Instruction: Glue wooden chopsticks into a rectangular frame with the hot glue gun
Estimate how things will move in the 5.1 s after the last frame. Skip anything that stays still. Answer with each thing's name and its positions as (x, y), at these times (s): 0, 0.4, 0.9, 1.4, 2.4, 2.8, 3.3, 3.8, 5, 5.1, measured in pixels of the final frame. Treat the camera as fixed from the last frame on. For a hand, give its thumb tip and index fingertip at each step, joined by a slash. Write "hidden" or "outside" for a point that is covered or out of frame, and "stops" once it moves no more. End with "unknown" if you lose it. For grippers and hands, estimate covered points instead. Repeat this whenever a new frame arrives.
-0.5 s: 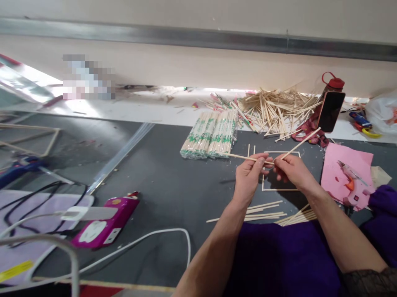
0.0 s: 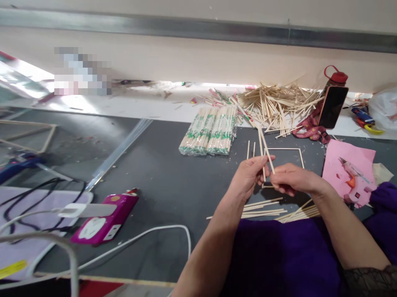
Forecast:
pair of bare wooden chopsticks: (264, 153) (252, 154) (274, 187) (246, 153) (248, 153) (249, 154) (241, 154) (245, 161) (246, 159) (244, 157)
left hand: (268, 157)/(272, 160) (260, 152)/(262, 152) (280, 173)/(288, 168) (262, 153)/(262, 149) (263, 154)/(260, 151) (263, 156)/(261, 154) (257, 150)/(254, 149) (267, 154)/(264, 152) (266, 153)/(264, 152) (264, 152)/(263, 152)
right hand: (273, 180)/(282, 189) (276, 155)/(280, 166) (279, 151)/(282, 161) (279, 152)/(280, 158) (278, 151)/(281, 164) (276, 152)/(280, 163) (276, 156)/(275, 153) (279, 151)/(278, 150) (284, 153)/(282, 153) (294, 147)/(290, 146)

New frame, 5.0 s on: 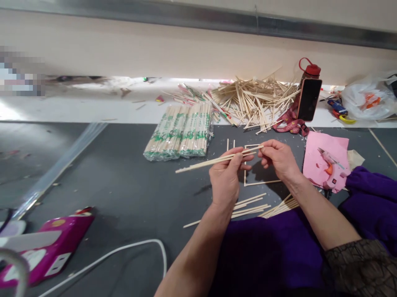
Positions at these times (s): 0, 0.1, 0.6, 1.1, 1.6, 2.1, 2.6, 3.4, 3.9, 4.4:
pair of bare wooden chopsticks: (221, 159) (219, 157) (234, 156) (230, 156) (241, 158) (249, 161) (269, 176) (276, 191) (271, 179) (272, 179)
left hand: (242, 152)/(241, 150) (240, 151)/(240, 150) (247, 153)/(249, 154) (242, 153)/(246, 155) (251, 159)/(254, 160) (262, 167)/(262, 173) (275, 189)/(271, 200) (286, 209)/(281, 215) (282, 194)/(277, 200) (282, 191)/(277, 199)
right hand: (262, 149)/(261, 149) (272, 143)/(268, 142) (339, 121)/(334, 121) (257, 168)/(250, 168) (258, 173)/(256, 170) (262, 164)/(261, 165) (269, 153)/(270, 153) (273, 158)/(286, 167) (273, 143)/(277, 156) (277, 147)/(273, 153)

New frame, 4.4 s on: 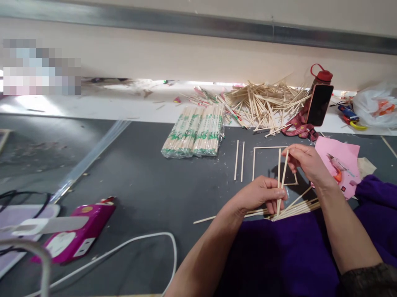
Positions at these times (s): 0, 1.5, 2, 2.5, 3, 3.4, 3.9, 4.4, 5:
pair of bare wooden chopsticks: (281, 181) (279, 175) (280, 181) (279, 181) (279, 180) (278, 180) (277, 186) (276, 181) (277, 172)
left hand: (291, 194)/(285, 202) (285, 185)/(286, 190) (286, 189)/(286, 197) (285, 189)/(283, 198) (286, 189)/(284, 198) (285, 187)/(283, 197) (280, 195)/(281, 207) (278, 189)/(282, 200) (282, 181)/(280, 190)
right hand: (287, 150)/(282, 156) (293, 147)/(289, 148) (286, 154)/(285, 157) (287, 156)/(284, 159) (287, 155)/(282, 158) (285, 155)/(280, 157) (289, 157)/(286, 160) unknown

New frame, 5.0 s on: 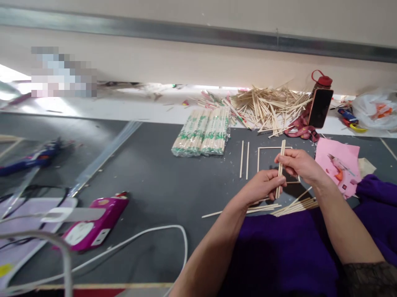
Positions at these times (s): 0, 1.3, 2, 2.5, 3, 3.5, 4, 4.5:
pair of bare wooden chopsticks: (280, 169) (290, 148) (281, 152) (281, 152) (282, 151) (282, 158) (275, 159) (277, 157)
single short wooden chopstick: (242, 159) (286, 146) (279, 152) (279, 152) (280, 150) (279, 157) (246, 151) (241, 161)
left hand: (285, 178)/(283, 186) (285, 150)/(285, 152) (278, 159)/(279, 163) (279, 161)/(278, 166) (281, 159)/(281, 164) (283, 162)/(280, 166) (252, 155)/(250, 158) (244, 161)/(242, 159)
right hand: (277, 157)/(275, 162) (287, 138)/(282, 138) (277, 152)/(276, 157) (277, 153)/(276, 158) (280, 149)/(278, 150) (278, 149)/(277, 149) (272, 148)/(272, 150) (276, 146)/(277, 148)

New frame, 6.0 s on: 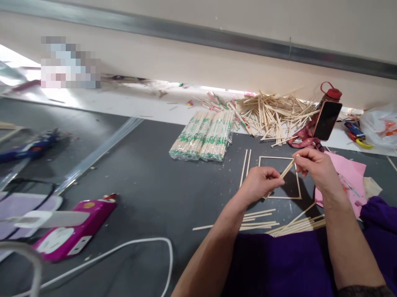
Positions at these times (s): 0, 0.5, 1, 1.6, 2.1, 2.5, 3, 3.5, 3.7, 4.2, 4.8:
pair of bare wooden chopsticks: (282, 177) (285, 177) (285, 181) (283, 180) (280, 174) (274, 168) (247, 161) (242, 159) (239, 158) (259, 167) (263, 169)
chopsticks in green-printed wrapper: hidden hidden hidden hidden hidden hidden hidden hidden (239, 108) (272, 162) (268, 167)
left hand: (285, 182)/(280, 185) (286, 184)/(282, 187) (287, 187)/(283, 190) (286, 186)/(281, 188) (285, 178)/(278, 180) (280, 168)/(273, 172) (253, 160)/(251, 167) (249, 159)/(249, 167) (246, 158)/(246, 165) (266, 168)/(263, 172) (272, 172)/(267, 175)
right hand: (294, 157)/(292, 159) (299, 159)/(294, 161) (306, 159)/(299, 163) (302, 157)/(298, 160) (310, 154)/(309, 154) (306, 152)/(307, 161) (261, 126)/(258, 132) (247, 128)/(248, 128) (244, 124)/(247, 128) (270, 181)/(275, 184) (268, 186)/(270, 189)

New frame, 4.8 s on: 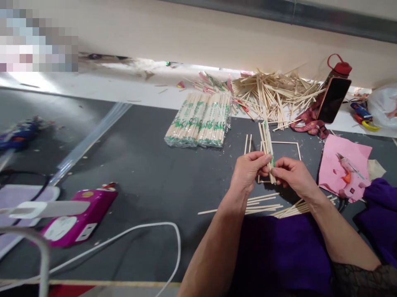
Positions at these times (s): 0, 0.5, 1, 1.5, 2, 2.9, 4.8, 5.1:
pair of bare wooden chopsticks: (265, 153) (270, 153) (267, 151) (237, 153) (231, 145) stops
chopsticks in green-printed wrapper: (270, 151) (275, 146) (273, 147) (277, 148) (271, 150) (251, 152) (244, 151) (244, 151)
left hand: (274, 156)/(269, 160) (277, 158)/(273, 161) (272, 156)/(268, 159) (240, 155)/(239, 157) (248, 149)/(246, 145) (256, 152)/(261, 156) (253, 148)/(256, 153) (252, 149)/(255, 154)

